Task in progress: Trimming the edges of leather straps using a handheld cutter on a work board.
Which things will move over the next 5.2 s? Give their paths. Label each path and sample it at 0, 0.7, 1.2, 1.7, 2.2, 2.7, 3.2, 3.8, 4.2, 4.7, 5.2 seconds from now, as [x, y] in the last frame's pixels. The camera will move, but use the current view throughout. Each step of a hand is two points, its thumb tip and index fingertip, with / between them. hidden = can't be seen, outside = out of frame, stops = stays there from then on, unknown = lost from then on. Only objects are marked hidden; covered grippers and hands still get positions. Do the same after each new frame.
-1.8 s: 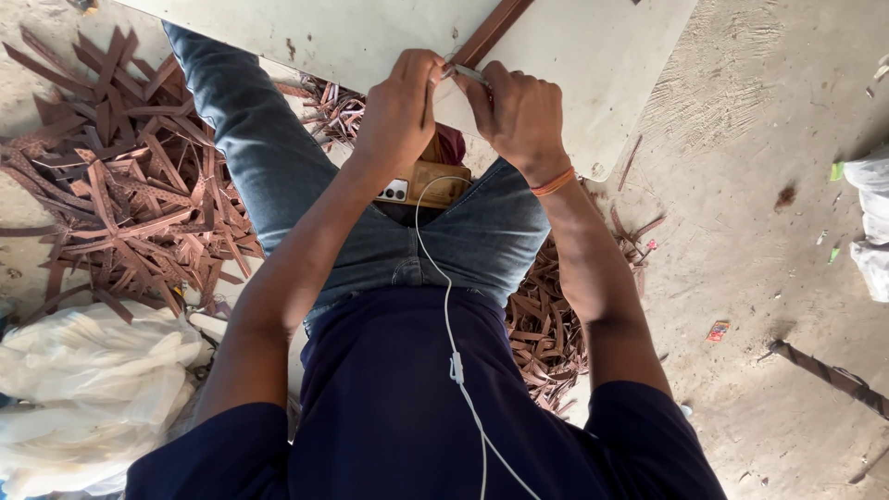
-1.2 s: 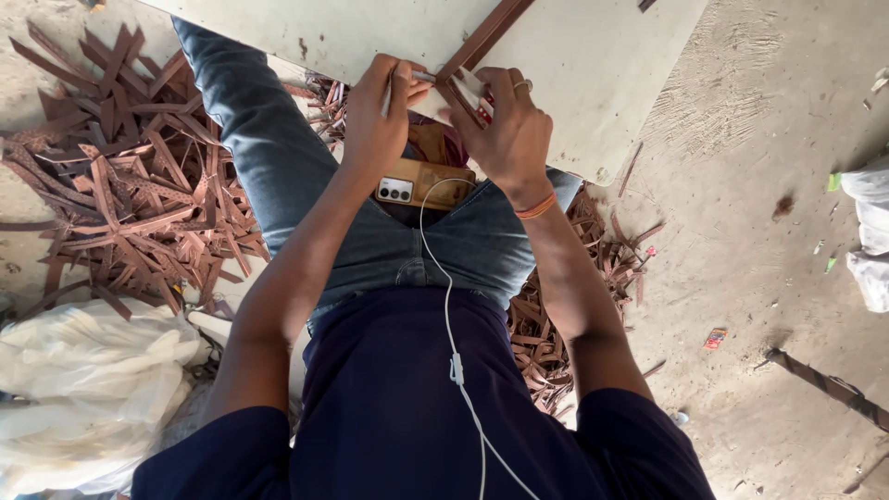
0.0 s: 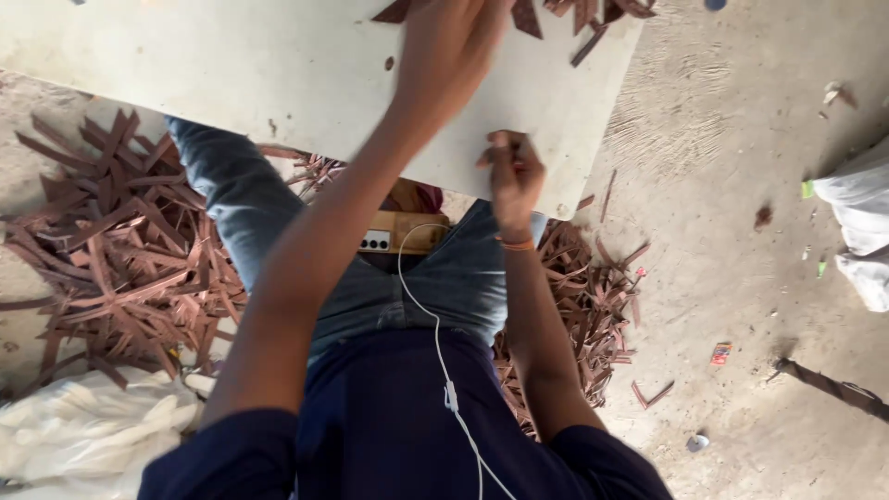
red-handled metal thread snips: [511, 157] [519, 156] [602, 180] [500, 161] [491, 124] [459, 134] [470, 151] [445, 133] stops
brown V-shaped leather strap: hidden [513, 108] [434, 101] [430, 99] [424, 96] [435, 94] stops
right hand: [499, 135]/[489, 138] [515, 138]/[496, 143] [588, 165]/[565, 168] [472, 152]/[488, 142] [467, 113]/[468, 114] [430, 128]/[435, 115] [439, 144]/[461, 141] [440, 132]/[461, 143] [447, 136]/[461, 150] [439, 133]/[461, 145] [442, 138]/[463, 153]

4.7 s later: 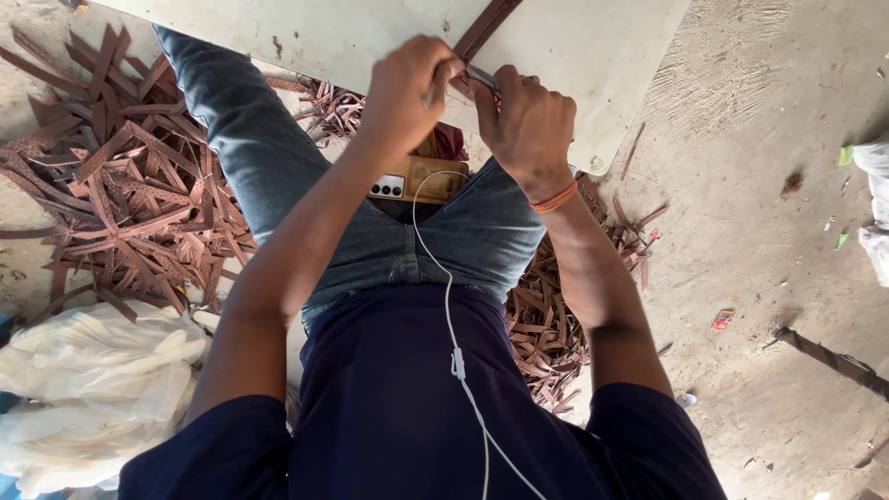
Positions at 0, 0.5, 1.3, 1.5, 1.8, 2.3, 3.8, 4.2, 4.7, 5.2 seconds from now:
red-handled metal thread snips: [485, 79] [484, 87] [485, 85] [480, 80] [475, 79] [467, 73] [463, 71] [459, 68] stops
left hand: [454, 63]/[453, 69] [445, 64]/[446, 64] [438, 49]/[441, 57] [437, 50]/[442, 59] [440, 80]/[442, 72] [417, 56]/[422, 61] [421, 55]/[421, 60] [415, 57]/[418, 64] [416, 56]/[414, 61] [412, 57]/[408, 63]
right hand: [478, 81]/[501, 97] [481, 87]/[502, 106] [478, 85]/[501, 104] [475, 81]/[499, 95] [468, 75]/[491, 92] [473, 74]/[487, 90] [454, 73]/[489, 86] [458, 71]/[486, 89] [449, 82]/[482, 92] [445, 78]/[479, 89]

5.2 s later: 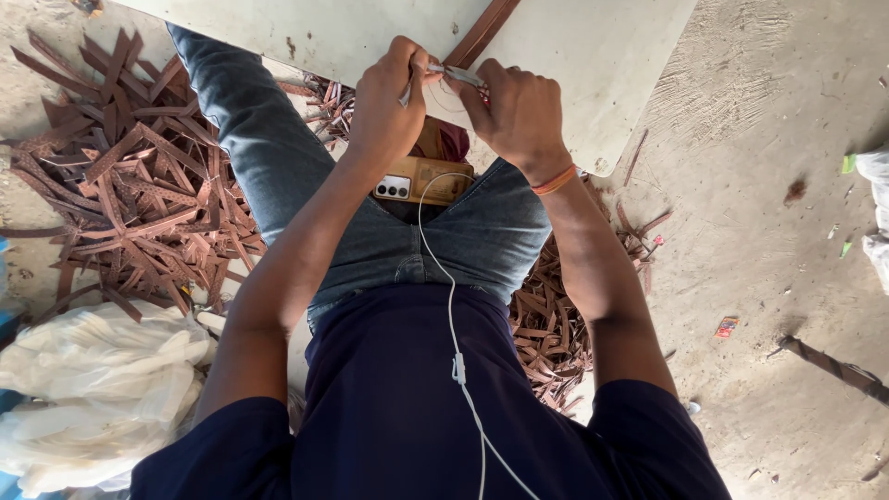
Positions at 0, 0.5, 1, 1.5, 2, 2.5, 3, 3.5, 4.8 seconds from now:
red-handled metal thread snips: [465, 78] [491, 94] [324, 196] [534, 130] [577, 124] [623, 176] [538, 114] [554, 93] [520, 91]
brown V-shaped leather strap: [472, 46] [472, 52] [135, 215] hidden hidden hidden hidden hidden hidden
brown V-shaped leather strap: hidden hidden hidden hidden [464, 30] [504, 107] [493, 66] [491, 43] [503, 44]
left hand: [422, 59]/[418, 66] [310, 83]/[329, 83] [366, 141]/[357, 119] outside [446, 85]/[451, 68] [485, 81]/[509, 82] [497, 99]/[488, 52] [483, 76]/[484, 37] [488, 62]/[481, 64]
right hand: [454, 81]/[487, 93] [462, 95]/[494, 81] [301, 196]/[302, 142] [508, 113]/[506, 114] [564, 110]/[539, 115] [631, 151]/[605, 141] [524, 105]/[540, 83] [534, 87]/[549, 70] [499, 83]/[522, 92]

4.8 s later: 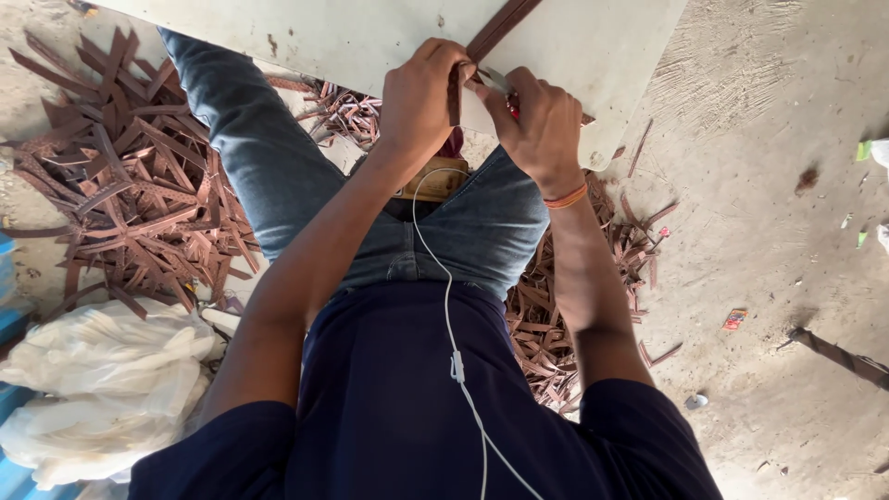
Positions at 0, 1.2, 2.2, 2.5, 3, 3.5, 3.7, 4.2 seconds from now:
red-handled metal thread snips: [503, 92] [496, 83] [493, 90] [493, 96] [485, 85] stops
left hand: [469, 64]/[462, 66] [461, 66]/[461, 66] [464, 102]/[462, 88] [455, 82]/[452, 80] [447, 72]/[450, 77] [450, 82]/[451, 75] [451, 84]/[452, 76] [437, 70]/[442, 71]
right hand: [481, 85]/[506, 93] [497, 85]/[512, 97] [487, 89]/[512, 108] [486, 95]/[513, 112] [482, 89]/[505, 107] stops

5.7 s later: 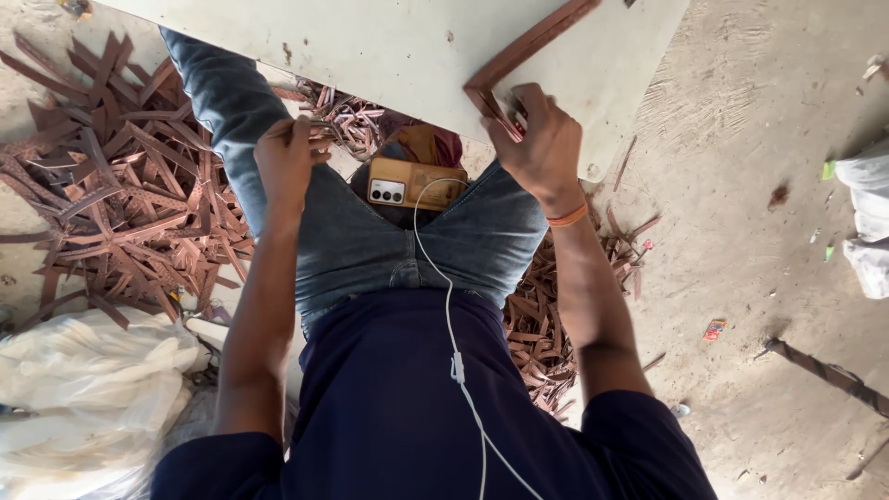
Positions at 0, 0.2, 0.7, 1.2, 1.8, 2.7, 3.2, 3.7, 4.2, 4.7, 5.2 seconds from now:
red-handled metal thread snips: [513, 115] [392, 176] [545, 124] [546, 116] [585, 184] [548, 81] [541, 71] [537, 82] [515, 99] [502, 98] [494, 89]
brown V-shaped leather strap: [497, 69] [344, 83] hidden hidden hidden hidden hidden hidden hidden hidden hidden
brown V-shaped leather strap: hidden hidden hidden [585, 20] [550, 152] [478, 54] [470, 53] [481, 47] stops
left hand: [308, 115]/[318, 120] [356, 118]/[358, 121] [498, 29]/[488, 27] outside [477, 102]/[502, 81] [473, 91]/[473, 62] [458, 97]/[465, 63] [474, 80]/[470, 72] [467, 66]/[464, 68] [473, 69]/[468, 70] [476, 73]/[466, 73]
right hand: [487, 111]/[508, 104] [371, 175]/[376, 147] [518, 102]/[518, 103] [522, 101]/[518, 104] [586, 172]/[561, 155] [537, 83]/[556, 55] [513, 59]/[537, 53] [503, 81]/[509, 65] [498, 91]/[515, 90] [491, 93]/[516, 104] [487, 88]/[516, 107]

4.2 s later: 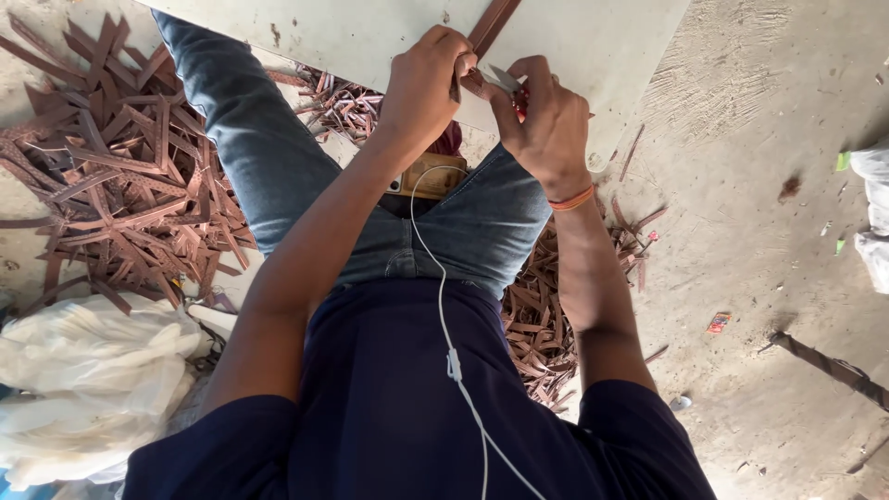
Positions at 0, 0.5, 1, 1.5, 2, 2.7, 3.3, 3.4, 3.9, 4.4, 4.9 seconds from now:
red-handled metal thread snips: [514, 92] [502, 90] [493, 81] [500, 98] [491, 92] [477, 74] [478, 74] [481, 73] [477, 73] [472, 68] [465, 66]
left hand: [465, 56]/[463, 59] [472, 60]/[467, 61] [475, 64]/[465, 64] [465, 74]/[461, 73] [452, 64]/[449, 66] [446, 56]/[444, 59] [452, 68]/[448, 64] [455, 69]/[447, 64] [436, 59]/[442, 57] [431, 56]/[433, 56] [427, 54]/[428, 58]
right hand: [497, 83]/[515, 82] [490, 86]/[516, 97] [486, 80]/[515, 100] [489, 85]/[513, 102] [487, 88]/[509, 102] [478, 75]/[502, 96] [472, 74]/[504, 92] [474, 72]/[504, 92] [467, 76]/[500, 86] [471, 72]/[498, 88] [459, 72]/[489, 90]

